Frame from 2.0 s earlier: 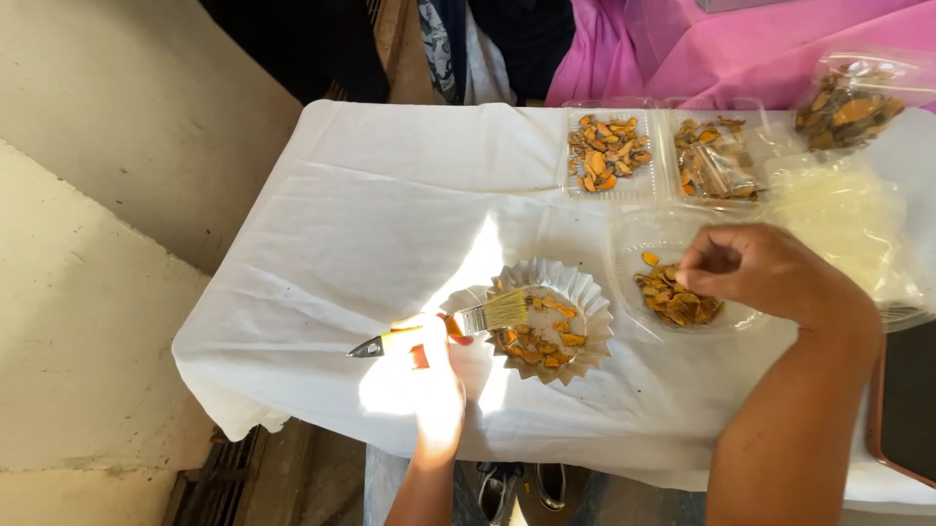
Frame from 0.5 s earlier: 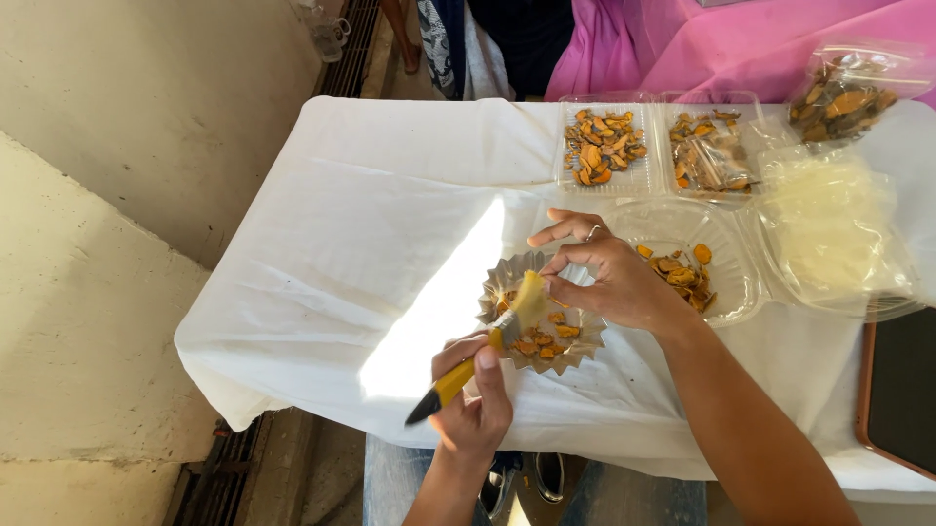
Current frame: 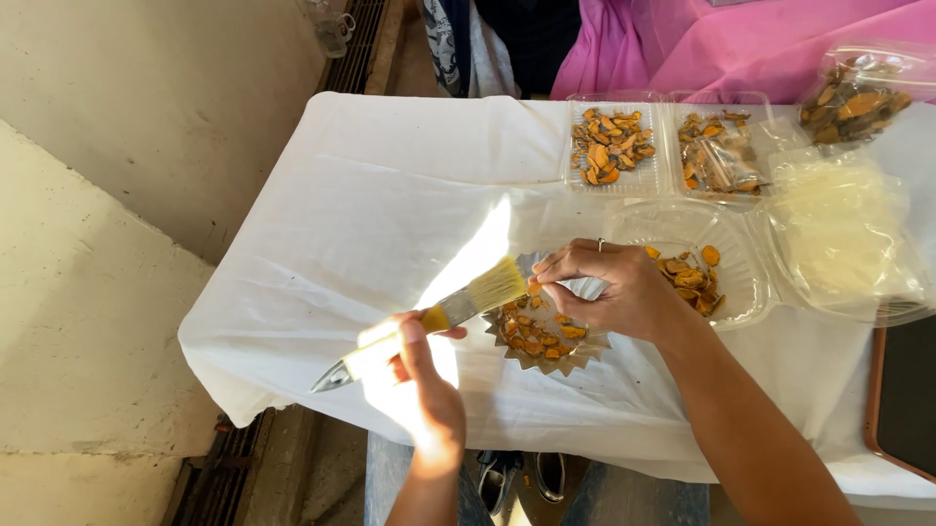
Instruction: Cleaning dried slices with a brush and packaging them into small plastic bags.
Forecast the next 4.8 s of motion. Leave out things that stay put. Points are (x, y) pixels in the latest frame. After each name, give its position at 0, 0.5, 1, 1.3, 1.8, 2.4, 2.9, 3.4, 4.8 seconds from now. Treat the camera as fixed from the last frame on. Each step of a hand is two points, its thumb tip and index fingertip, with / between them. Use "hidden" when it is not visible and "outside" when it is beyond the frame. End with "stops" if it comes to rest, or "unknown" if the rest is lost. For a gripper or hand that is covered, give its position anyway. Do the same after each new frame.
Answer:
yellow-handled paintbrush: (424, 323) (450, 313) (443, 312) (445, 313) (499, 356) (481, 351) (482, 345) (431, 312) (455, 305)
dried orange slice: hidden hidden hidden hidden (558, 284) (545, 292) (539, 277) hidden hidden
left hand: (407, 323)/(411, 316) (444, 310)/(460, 334) (437, 308)/(443, 308) (432, 309)/(440, 309) (509, 362)/(500, 344) (489, 360)/(483, 341) (486, 352)/(483, 335) (410, 333)/(401, 320) (447, 311)/(475, 319)
right hand: (543, 288)/(542, 282) (680, 249)/(680, 248) (552, 331)/(573, 328) (557, 326)/(567, 328) (557, 282)/(566, 287) (550, 297)/(550, 291) (549, 289)/(542, 277) (557, 298)/(556, 288) (733, 272)/(747, 281)

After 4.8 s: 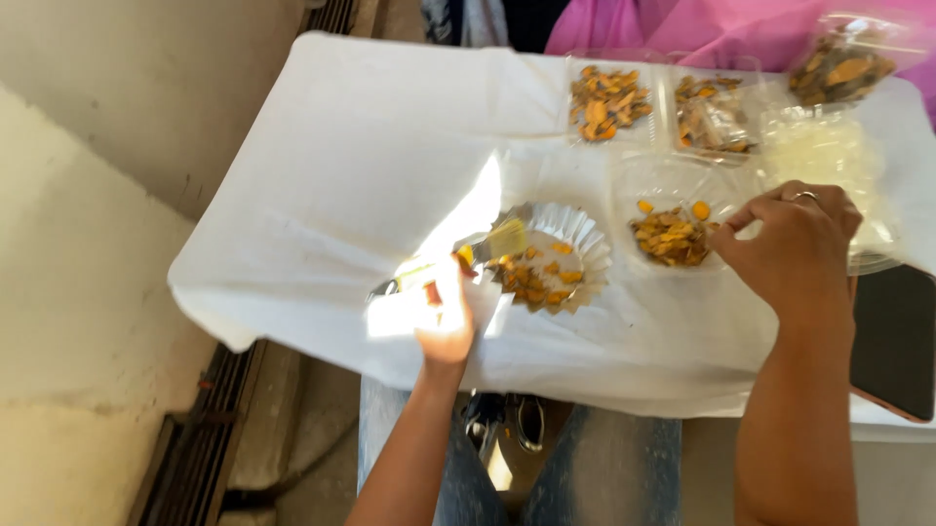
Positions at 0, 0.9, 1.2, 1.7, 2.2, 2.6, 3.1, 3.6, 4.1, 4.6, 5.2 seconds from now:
yellow-handled paintbrush: (453, 260) (436, 256) (440, 258) (439, 260) (433, 261) (434, 263) (435, 263) (434, 265) (477, 297) (510, 284) (504, 284)
dried orange slice: hidden hidden hidden hidden hidden hidden hidden (532, 256) (535, 233) (542, 228) (543, 223)
left hand: (446, 265)/(472, 274) (440, 252)/(461, 275) (438, 255)/(459, 277) (431, 253)/(445, 259) (416, 256)/(434, 252) (417, 259)/(433, 253) (416, 262)/(429, 257) (418, 265)/(430, 260) (491, 303)/(485, 288) (524, 292)/(515, 283) (515, 290)/(508, 278)
right hand: (714, 229)/(726, 238) (549, 375)/(551, 356) (554, 433)/(539, 412) (612, 385)/(586, 369) (561, 244)/(559, 241) (547, 250)/(551, 251) (543, 295)/(536, 274) (537, 266)/(529, 266) (540, 235)/(534, 236) (544, 229)/(537, 226) (544, 224)/(538, 222)

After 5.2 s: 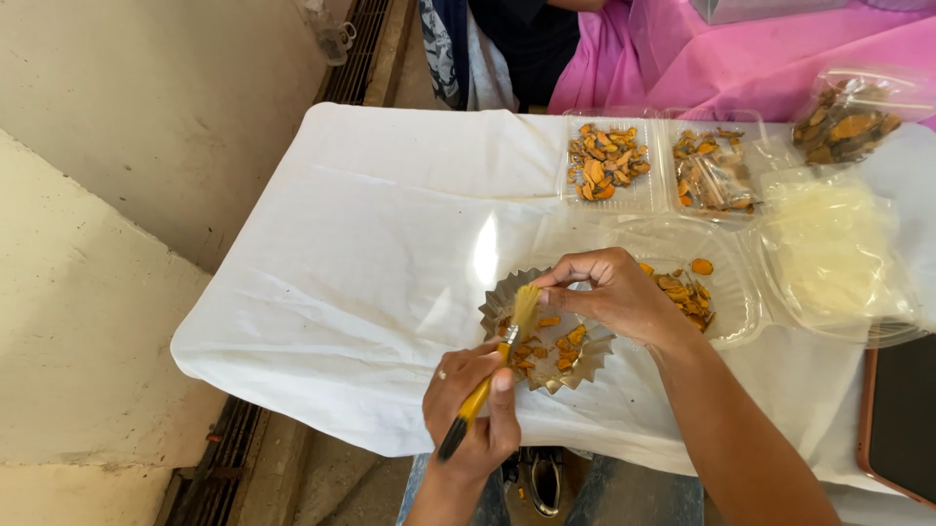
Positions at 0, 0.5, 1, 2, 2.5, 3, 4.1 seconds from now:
yellow-handled paintbrush: (491, 368) (450, 341) (439, 328) (436, 333) (475, 376) (486, 370) (468, 371)
dried orange slice: (538, 294) (551, 302) (647, 272) hidden hidden hidden hidden
dried orange slice: hidden hidden hidden hidden (535, 302) (538, 297) (556, 283)
left hand: (503, 377)/(497, 360) (421, 340)/(438, 339) (420, 324)/(436, 328) (415, 332)/(434, 328) (485, 384)/(480, 373) (490, 380)/(488, 363) (473, 380)/(469, 360)
right hand: (540, 296)/(533, 292) (562, 308)/(552, 300) (657, 274)/(651, 274) (532, 347)/(539, 343) (539, 305)/(542, 306) (543, 302)/(546, 298) (570, 288)/(555, 263)

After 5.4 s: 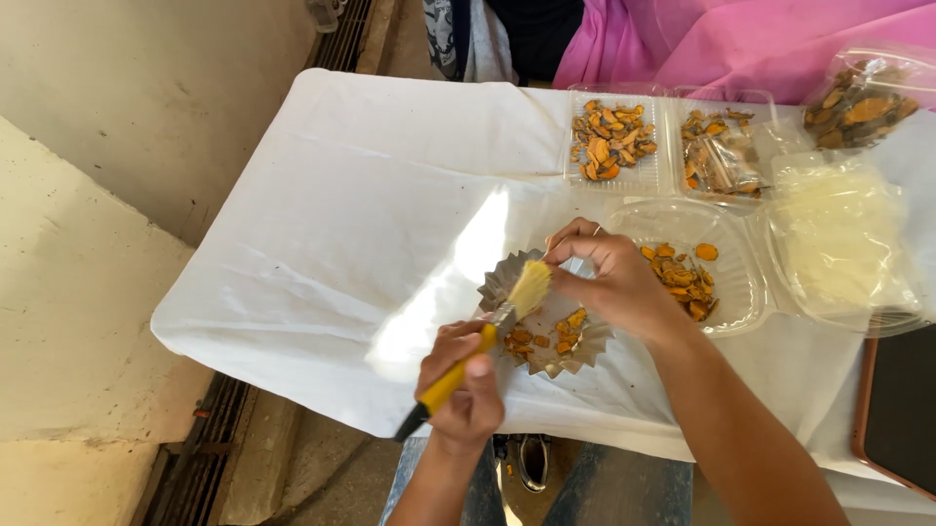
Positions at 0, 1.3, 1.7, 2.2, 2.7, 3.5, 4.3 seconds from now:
yellow-handled paintbrush: (480, 343) (440, 322) (424, 323) (428, 323) (427, 319) (425, 326) (463, 338)
fluted metal tin: (546, 313) (546, 313) (546, 313) (546, 313) (548, 291) stops
left hand: (476, 360)/(469, 341) (424, 321)/(447, 322) (415, 322)/(427, 336) (422, 320)/(427, 341) (407, 328)/(421, 324) (406, 335)/(414, 344) (451, 355)/(453, 334)
right hand: (543, 280)/(541, 272) (624, 256)/(646, 259) (526, 349)/(519, 321) (543, 323)/(547, 320) (570, 356)/(580, 355) (546, 287)/(551, 281) (558, 276)/(567, 274)

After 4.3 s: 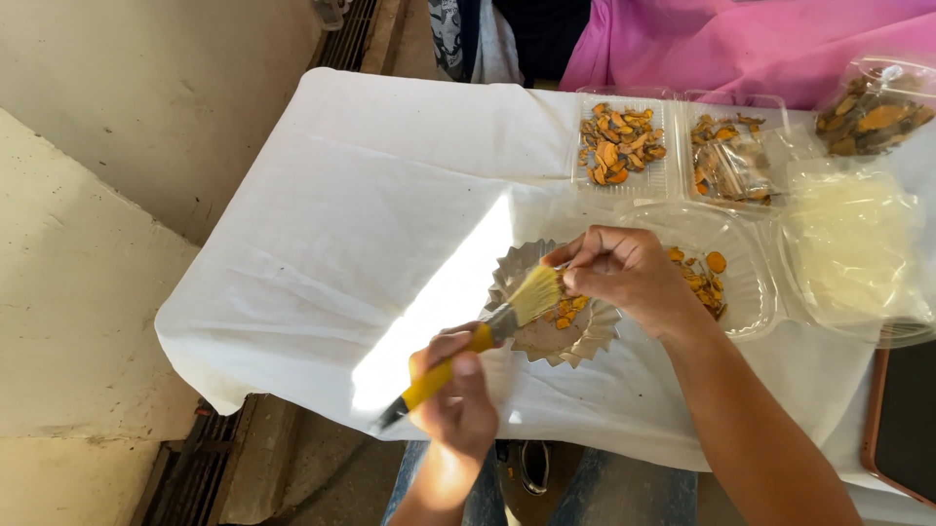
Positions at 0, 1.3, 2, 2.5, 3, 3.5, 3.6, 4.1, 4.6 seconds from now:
yellow-handled paintbrush: (474, 342) (503, 345) (509, 336) (459, 308) (449, 302) (452, 307) (465, 322) (510, 343) (495, 335)
left hand: (463, 360)/(463, 338) (511, 356)/(505, 336) (514, 349)/(508, 330) (450, 308)/(458, 302) (434, 295)/(443, 292) (440, 307)/(458, 306) (457, 328)/(477, 320) (512, 358)/(507, 337) (495, 349)/(492, 330)
right hand: (568, 280)/(577, 278) (576, 268)/(561, 249) (567, 281)/(558, 261) (696, 275)/(688, 270) (590, 316)/(584, 297) (565, 285)/(566, 283) (563, 274)/(557, 269) (562, 270)/(556, 272) (558, 282)/(566, 286)

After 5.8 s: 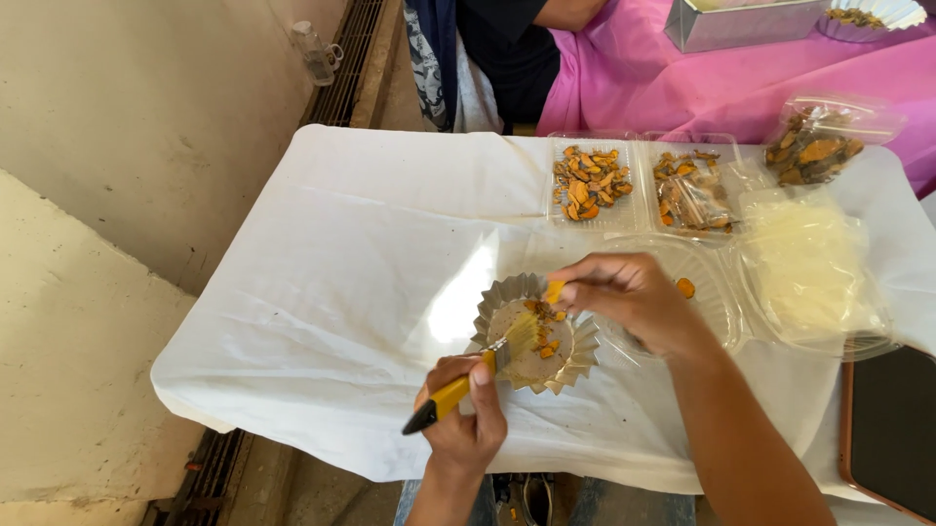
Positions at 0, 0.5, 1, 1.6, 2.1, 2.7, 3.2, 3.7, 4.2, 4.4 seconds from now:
yellow-handled paintbrush: (480, 371) (450, 350) (443, 346) (454, 363) (480, 377) (480, 378) (476, 379) (461, 363) (430, 357) (432, 355)
dried orange slice: hidden hidden hidden (537, 322) (543, 306) (542, 296) (556, 286) hidden hidden hidden
left hand: (483, 371)/(478, 362) (438, 353)/(446, 351) (431, 347)/(442, 346) (447, 372)/(452, 362) (486, 391)/(481, 378) (489, 394)/(483, 378) (484, 385)/(481, 374) (458, 362)/(463, 356) (416, 363)/(428, 353) (419, 362)/(431, 354)
right hand: (568, 294)/(555, 277) (638, 294)/(644, 293) (549, 320)/(539, 316) (543, 328)/(543, 326) (545, 311)/(544, 309) (549, 298)/(543, 297) (565, 287)/(563, 284) (669, 296)/(675, 301) (530, 358)/(521, 319) (529, 360)/(523, 331)

